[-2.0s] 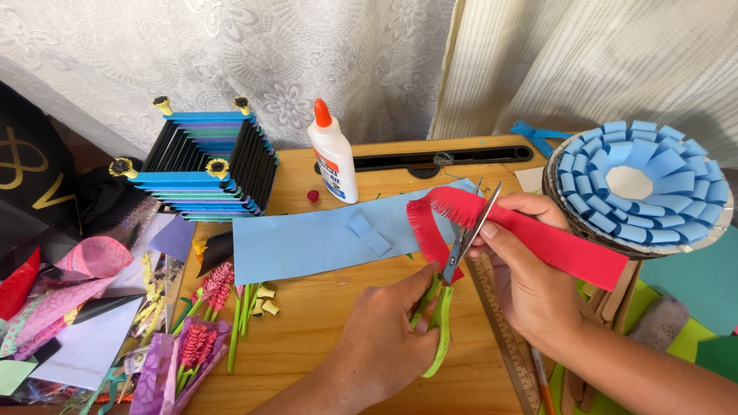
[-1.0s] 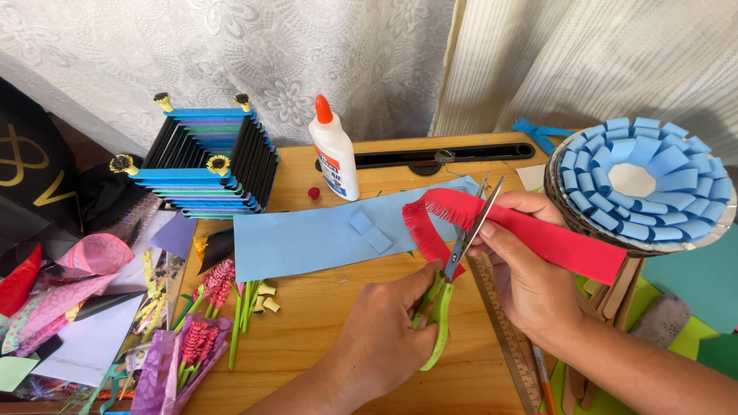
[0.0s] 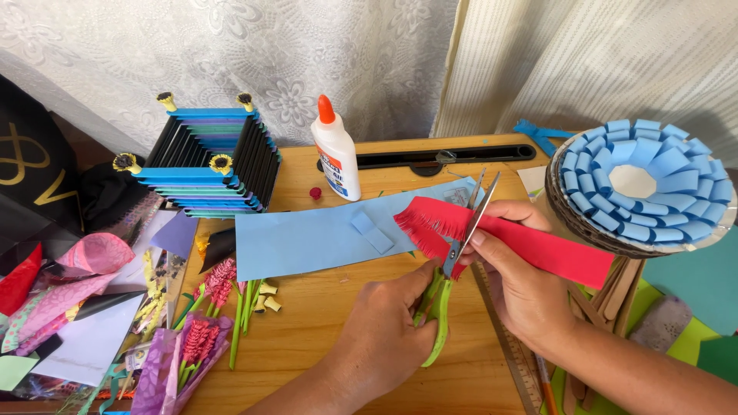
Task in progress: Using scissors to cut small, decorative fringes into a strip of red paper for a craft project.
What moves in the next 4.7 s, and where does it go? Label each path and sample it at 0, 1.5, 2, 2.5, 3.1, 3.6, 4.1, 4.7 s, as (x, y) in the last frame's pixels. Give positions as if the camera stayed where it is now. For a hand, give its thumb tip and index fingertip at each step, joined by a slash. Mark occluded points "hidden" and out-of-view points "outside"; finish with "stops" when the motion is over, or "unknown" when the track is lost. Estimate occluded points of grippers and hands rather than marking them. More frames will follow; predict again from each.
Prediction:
red fringed paper strip: (466, 220) (472, 212) (473, 213) (471, 213) (465, 217) (474, 207) (475, 206) (465, 215)
left hand: (426, 318)/(453, 296) (429, 317)/(460, 290) (431, 316)/(456, 290) (424, 319)/(454, 276) (422, 318)/(451, 292) (428, 314)/(447, 301) (433, 311)/(456, 292) (429, 315)/(455, 273)
right hand: (475, 237)/(487, 216) (480, 228)/(493, 211) (483, 226)/(499, 210) (481, 228)/(499, 209) (473, 231)/(488, 215) (485, 221)/(500, 203) (486, 225)/(505, 203) (476, 231)/(490, 213)

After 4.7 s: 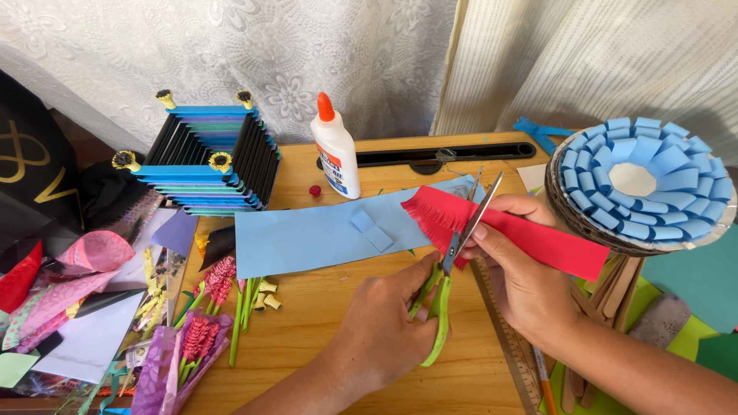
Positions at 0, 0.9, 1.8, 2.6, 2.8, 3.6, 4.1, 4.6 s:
green-handled scissors: (451, 256) (451, 259) (451, 257) (414, 264) (401, 273) (389, 284) (373, 249) (393, 245)
red fringed paper strip: (466, 213) (474, 205) (466, 212) (497, 171) (497, 163) (493, 134) (491, 170) (476, 166)
left hand: (430, 314)/(456, 272) (432, 315)/(445, 305) (430, 314)/(449, 298) (376, 308)/(395, 281) (355, 310)/(365, 281) (347, 305)/(357, 280) (331, 278)/(354, 244) (347, 282)/(371, 253)
right hand: (476, 229)/(491, 212) (486, 223)/(503, 203) (477, 234)/(492, 213) (519, 187)/(532, 164) (519, 177)/(528, 157) (529, 165)/(518, 138) (510, 221)/(508, 172) (485, 233)/(483, 185)

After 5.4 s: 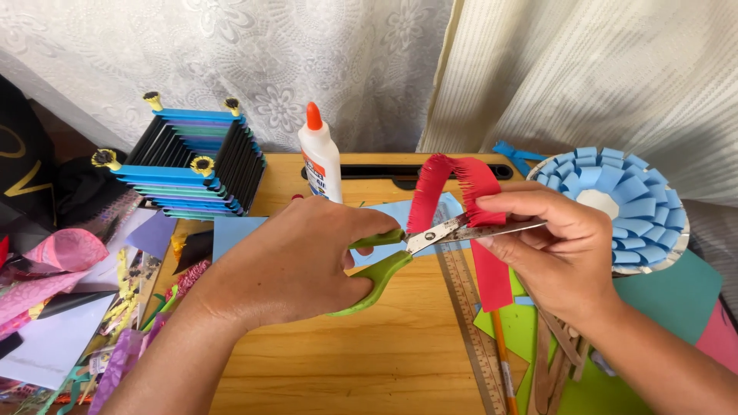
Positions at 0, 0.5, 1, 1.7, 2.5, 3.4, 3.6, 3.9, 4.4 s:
left hand: (372, 269)/(371, 264) (382, 266)/(365, 265) (371, 278)/(383, 260) (366, 270)/(389, 257) (377, 275)/(403, 256) (376, 273)/(381, 258) (370, 272)/(374, 261) (382, 270)/(399, 257) (375, 275)/(392, 260)

